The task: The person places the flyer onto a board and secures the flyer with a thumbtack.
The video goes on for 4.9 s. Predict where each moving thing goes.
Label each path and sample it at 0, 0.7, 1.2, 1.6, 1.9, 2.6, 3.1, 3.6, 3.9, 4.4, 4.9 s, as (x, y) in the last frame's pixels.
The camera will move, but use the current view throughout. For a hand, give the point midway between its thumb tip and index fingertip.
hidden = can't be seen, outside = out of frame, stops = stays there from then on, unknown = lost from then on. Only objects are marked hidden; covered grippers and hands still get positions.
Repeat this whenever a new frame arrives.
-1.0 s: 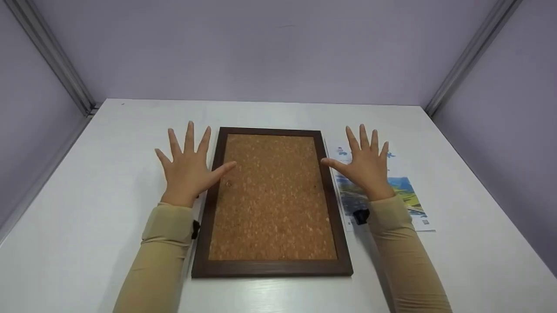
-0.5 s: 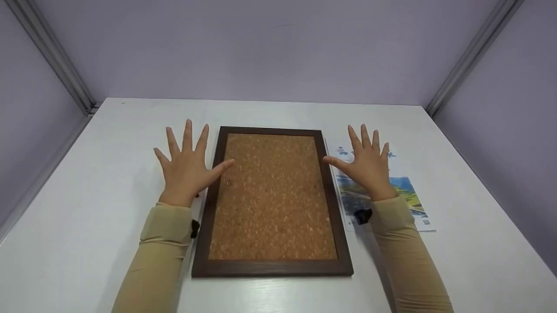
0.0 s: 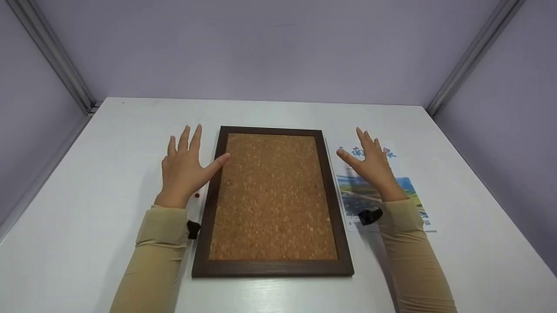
landscape travel flyer: (376, 181) (376, 181) (376, 181) (376, 181) (376, 181) (372, 187) (372, 187) (379, 180) (386, 172) (366, 167) (365, 167)
left hand: (216, 140) (216, 150) (217, 159) (221, 167) (221, 174) (221, 179) (221, 178) (221, 178) (221, 179) (223, 179) (254, 175)

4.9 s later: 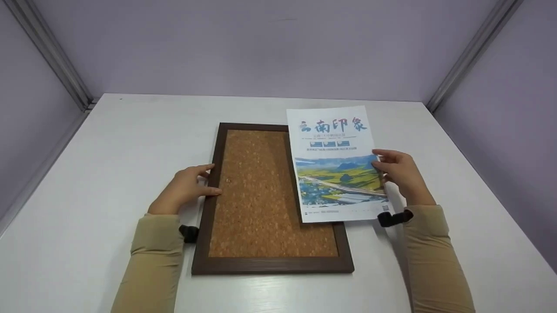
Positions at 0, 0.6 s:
left hand: (220, 176) (249, 168)

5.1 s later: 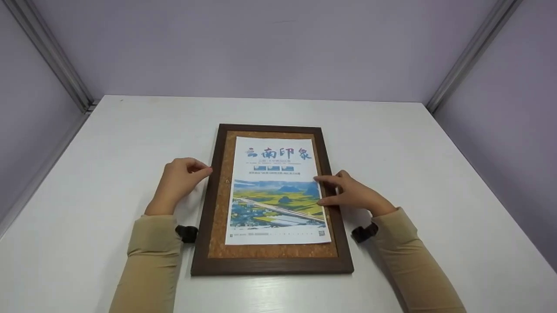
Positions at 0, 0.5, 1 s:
red thumbtack: (211, 167) (215, 161) (252, 156)
left hand: (212, 169) (217, 164) (250, 159)

